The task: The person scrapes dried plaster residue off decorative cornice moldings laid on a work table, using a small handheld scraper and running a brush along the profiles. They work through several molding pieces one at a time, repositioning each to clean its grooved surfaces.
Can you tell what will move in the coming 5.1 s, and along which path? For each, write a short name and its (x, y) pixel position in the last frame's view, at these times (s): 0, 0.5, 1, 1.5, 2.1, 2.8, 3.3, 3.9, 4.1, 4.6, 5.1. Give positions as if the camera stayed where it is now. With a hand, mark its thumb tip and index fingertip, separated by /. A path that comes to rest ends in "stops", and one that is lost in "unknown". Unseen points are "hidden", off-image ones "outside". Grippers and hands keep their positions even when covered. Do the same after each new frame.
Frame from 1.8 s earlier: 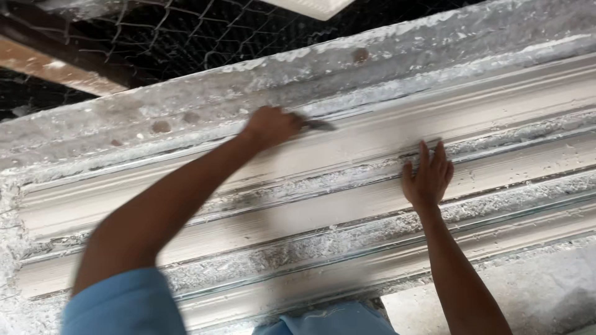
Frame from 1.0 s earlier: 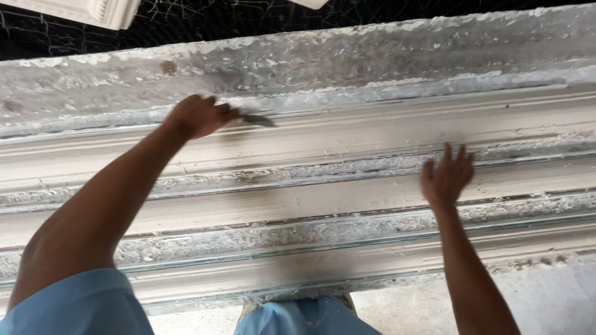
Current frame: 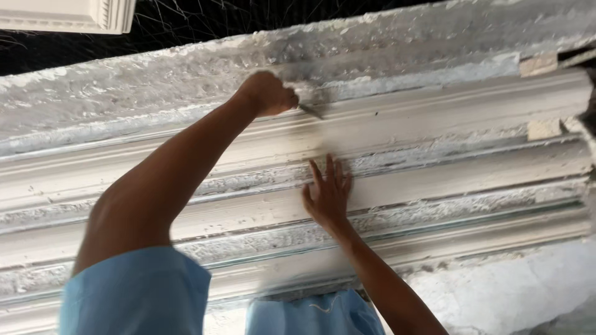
small handheld metal scraper: (305, 110) (340, 109) (360, 109) (384, 107) (447, 89) (430, 95) (429, 94) (471, 88) (512, 82) (528, 74) (543, 73)
left hand: (285, 101)/(287, 100) (322, 108)/(319, 106) (340, 112)/(336, 109) (363, 107)/(370, 104) (430, 88)/(426, 86) (411, 93)/(413, 89) (409, 91)/(415, 86) (450, 89)/(449, 84) (487, 85)/(483, 80) (516, 81)/(497, 80) (523, 74)/(517, 75)
right hand: (310, 182)/(319, 159) (432, 147)/(452, 126) (432, 153)/(454, 130) (428, 157)/(452, 133) (418, 156)/(429, 132) (527, 134)/(540, 112) stops

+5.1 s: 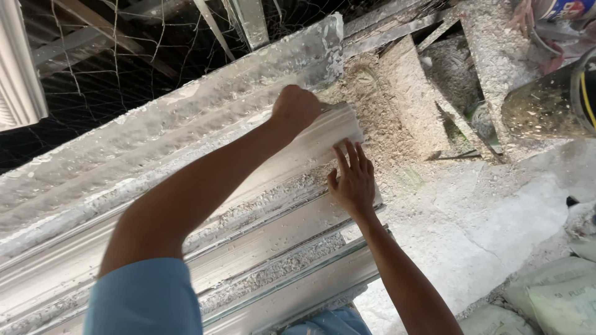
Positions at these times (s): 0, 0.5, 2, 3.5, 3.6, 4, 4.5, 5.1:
small handheld metal scraper: (325, 106) (298, 142) (382, 206) (371, 160) (388, 155) (391, 151) (367, 150) (387, 146)
left hand: (307, 113)/(303, 115) (296, 164)/(288, 152) (322, 228)/(314, 213) (309, 180)/(292, 163) stops
right hand: (336, 169)/(338, 146) (337, 166)/(337, 142) (397, 228)/(388, 213) (387, 170)/(382, 163) (390, 168)/(385, 160) (393, 164)/(386, 157) (388, 160)/(382, 153) (392, 157)/(386, 149)

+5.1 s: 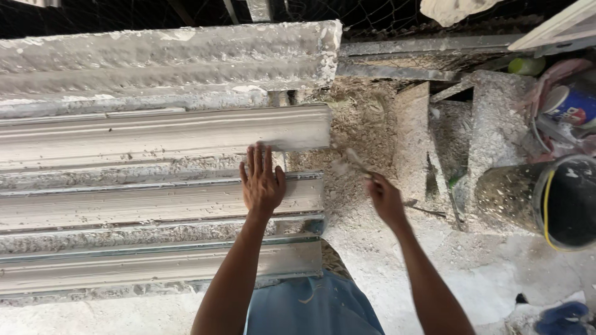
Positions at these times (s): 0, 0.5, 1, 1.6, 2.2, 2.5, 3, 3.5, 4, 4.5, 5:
small handheld metal scraper: (361, 167) (341, 157) (349, 156) (340, 146) (349, 131) (354, 128) (342, 115) (354, 131) (370, 144) (344, 114) (292, 167)
left hand: (278, 166)/(267, 143) (273, 147)/(260, 128) (276, 142)/(259, 119) (279, 143)/(259, 121) (279, 143)/(260, 121) (279, 142)/(260, 120) (278, 142)/(260, 119) (279, 142)/(261, 119) (279, 141)/(261, 119) (278, 139)/(261, 117) (268, 188)/(279, 177)
right hand: (361, 178)/(360, 171) (352, 171)/(353, 164) (356, 173)/(356, 167) (352, 159)/(350, 156) (349, 141)/(348, 143) (352, 135)/(352, 135) (348, 123)/(351, 119) (355, 140)/(347, 144) (357, 153)/(361, 162) (327, 127)/(328, 128) (280, 177)/(286, 169)

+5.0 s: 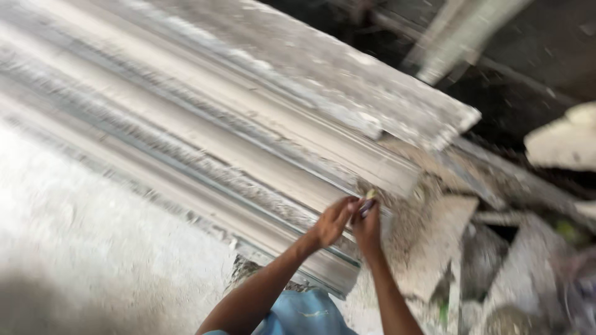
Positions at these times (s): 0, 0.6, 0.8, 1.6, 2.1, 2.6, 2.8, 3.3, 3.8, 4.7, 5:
small handheld metal scraper: (368, 201) (124, 222) (40, 234) outside outside outside outside outside outside outside outside
left hand: (350, 205)/(355, 203) (125, 226)/(129, 221) (44, 242)/(49, 241) outside outside outside outside outside outside outside outside
right hand: (355, 204)/(361, 201) (187, 221)/(196, 227) (124, 206)/(140, 210) (5, 44)/(13, 47) outside outside outside outside outside outside/(22, 27) outside/(17, 27)

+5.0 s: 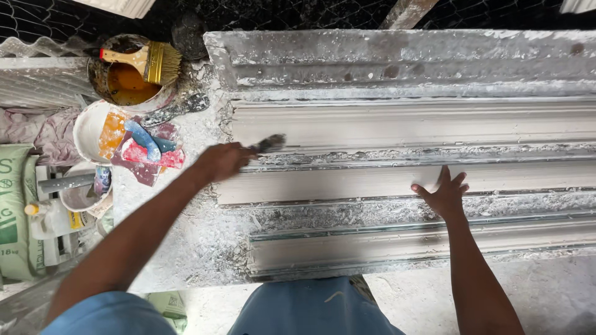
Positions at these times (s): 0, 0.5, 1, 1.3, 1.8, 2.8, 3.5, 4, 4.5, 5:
small handheld metal scraper: (265, 145) (289, 146) (332, 146) (376, 143) (398, 141) (497, 141) (519, 137) (575, 134) outside outside
left hand: (245, 164)/(256, 158) (268, 161)/(278, 154) (310, 163)/(318, 156) (358, 159)/(364, 154) (378, 159)/(386, 150) (482, 154)/(483, 151) (505, 153)/(493, 148) (561, 146)/(559, 142) outside (595, 145)/(591, 141)
right hand: (409, 184)/(446, 162) (407, 186)/(445, 164) (407, 190)/(442, 169) (401, 189)/(437, 169) (491, 167)/(516, 148) (482, 168)/(501, 147) outside outside (587, 179)/(592, 159) outside

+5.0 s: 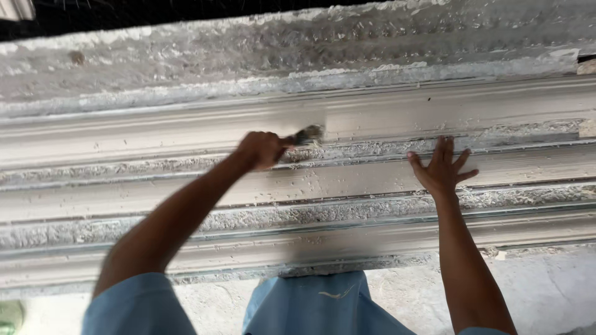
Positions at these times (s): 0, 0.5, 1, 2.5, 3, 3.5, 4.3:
small handheld metal scraper: (304, 137) (362, 134) (391, 130) (454, 134) (467, 134) (507, 134) (510, 129)
left hand: (286, 151)/(292, 146) (340, 149)/(343, 143) (369, 147)/(378, 140) (443, 146)/(441, 141) (463, 147)/(459, 143) (488, 151)/(486, 148) (499, 146)/(496, 140)
right hand: (411, 152)/(444, 134) (408, 156)/(439, 135) (401, 156)/(433, 135) (564, 136)/(584, 117) (593, 136)/outside (585, 140)/outside (586, 140)/outside

